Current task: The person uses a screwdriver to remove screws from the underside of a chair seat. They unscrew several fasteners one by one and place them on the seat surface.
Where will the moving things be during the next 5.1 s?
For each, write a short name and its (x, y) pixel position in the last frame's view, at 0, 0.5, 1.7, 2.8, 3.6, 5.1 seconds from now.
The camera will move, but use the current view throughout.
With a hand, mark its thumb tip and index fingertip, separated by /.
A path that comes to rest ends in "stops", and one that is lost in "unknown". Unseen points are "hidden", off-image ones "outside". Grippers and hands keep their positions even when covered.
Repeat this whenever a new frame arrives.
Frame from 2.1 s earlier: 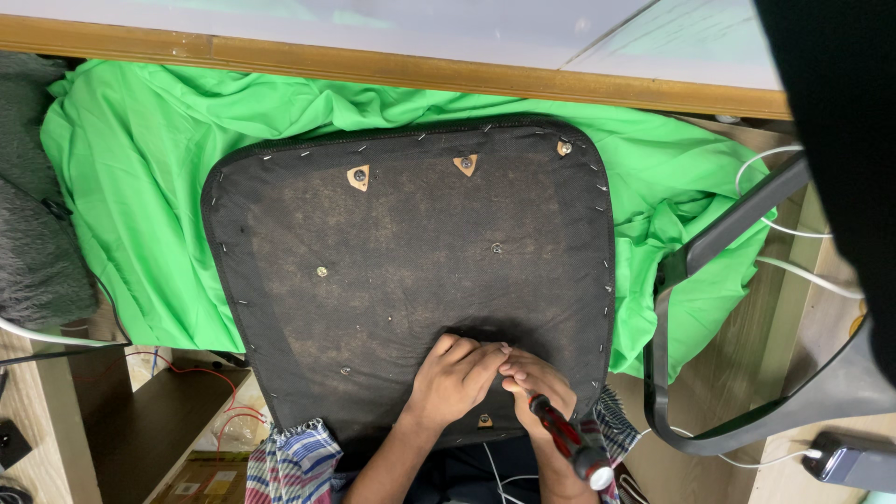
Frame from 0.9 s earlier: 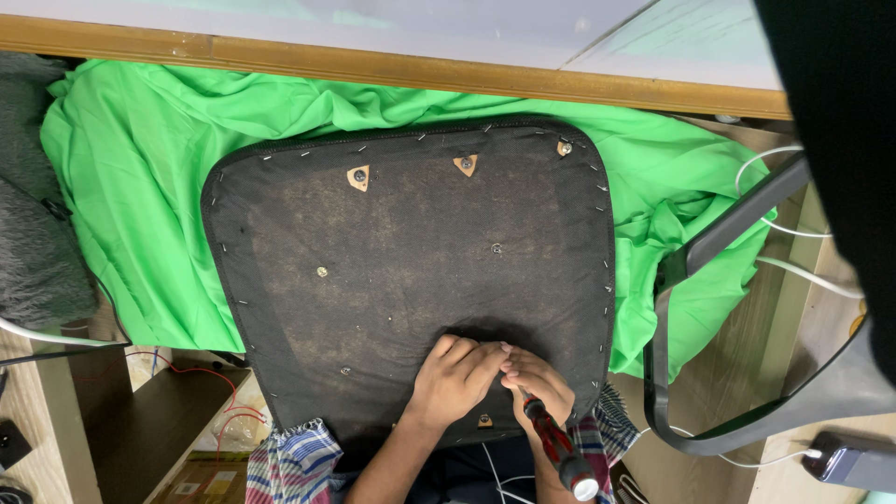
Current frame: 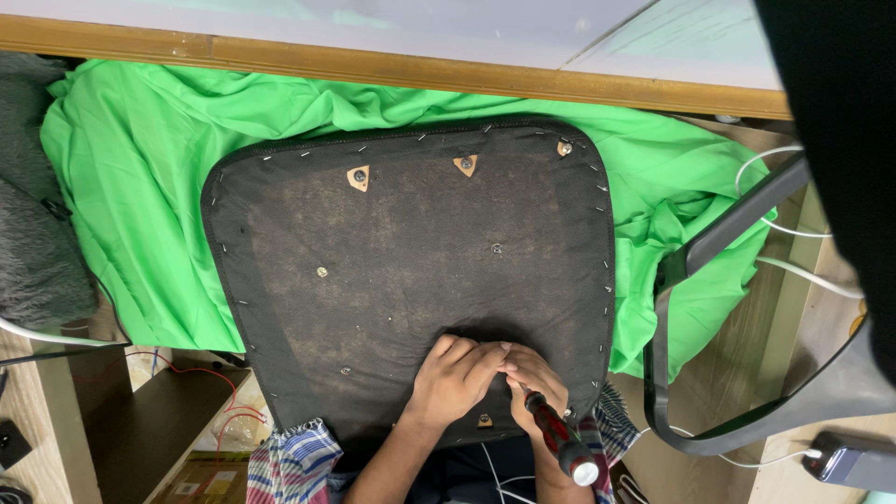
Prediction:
red and black screwdriver: (552, 426) (552, 427) (576, 410) (543, 406) (542, 410) (537, 422)

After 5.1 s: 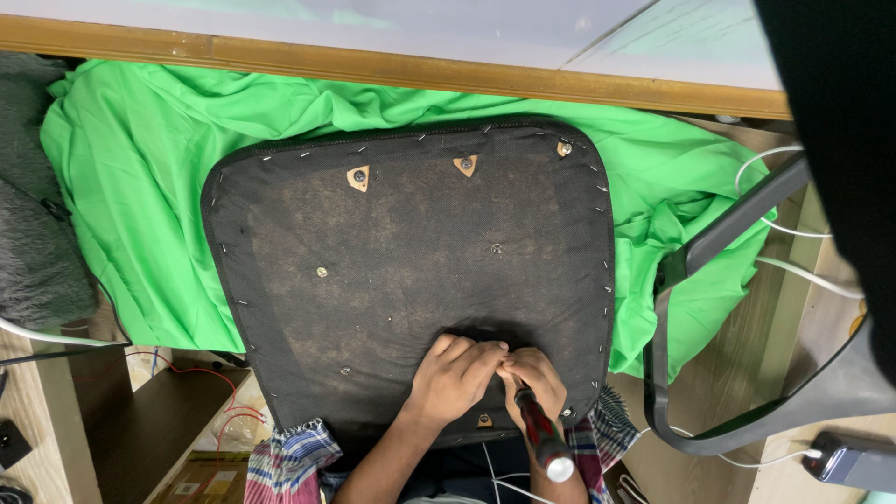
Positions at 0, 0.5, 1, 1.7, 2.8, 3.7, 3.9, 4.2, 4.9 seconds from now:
red and black screwdriver: (536, 421) (548, 417) (501, 439) (511, 430) (539, 419) (537, 406) (522, 398) (502, 402) (536, 413)

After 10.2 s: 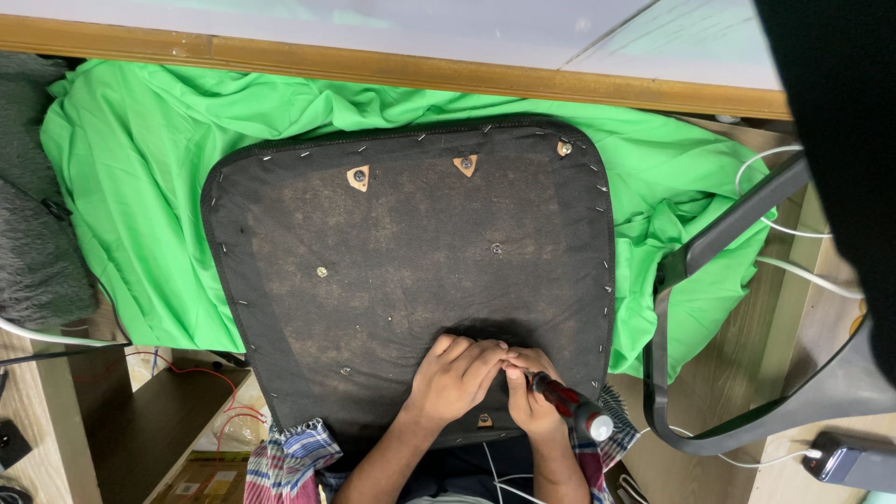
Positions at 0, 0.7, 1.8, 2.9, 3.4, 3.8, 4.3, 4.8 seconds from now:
red and black screwdriver: (559, 396) (531, 413) (561, 383) (583, 414) (555, 419) (560, 416) (562, 411) (569, 401)

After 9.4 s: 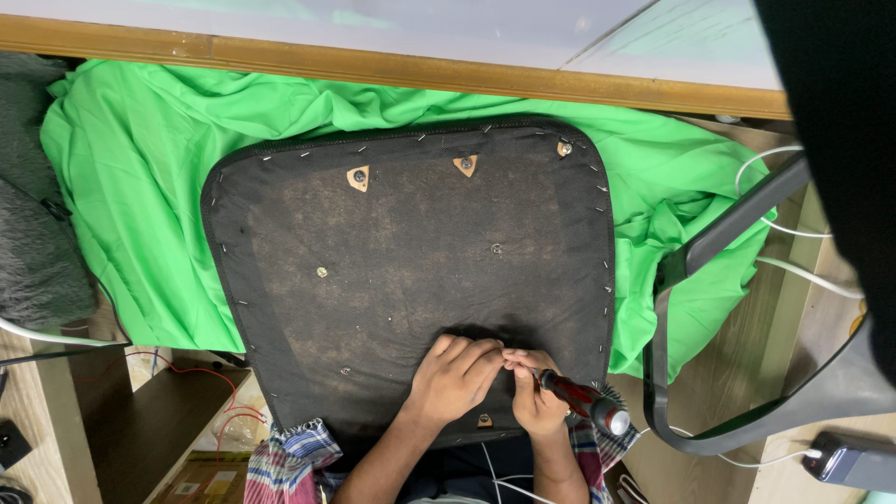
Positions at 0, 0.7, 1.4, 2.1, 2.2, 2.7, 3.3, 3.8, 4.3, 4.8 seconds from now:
red and black screwdriver: (568, 392) (551, 413) (559, 408) (546, 392) (542, 395) (552, 395) (542, 408) (521, 398) (536, 395) (540, 375)
right hand: (514, 363)/(514, 352) (503, 364)/(511, 363) (506, 365)/(517, 361) (502, 360)/(509, 354) (502, 363)/(506, 355) (506, 360)/(508, 355) (495, 362)/(512, 360) (492, 360)/(507, 354) (493, 360)/(512, 354) (502, 358)/(513, 353)

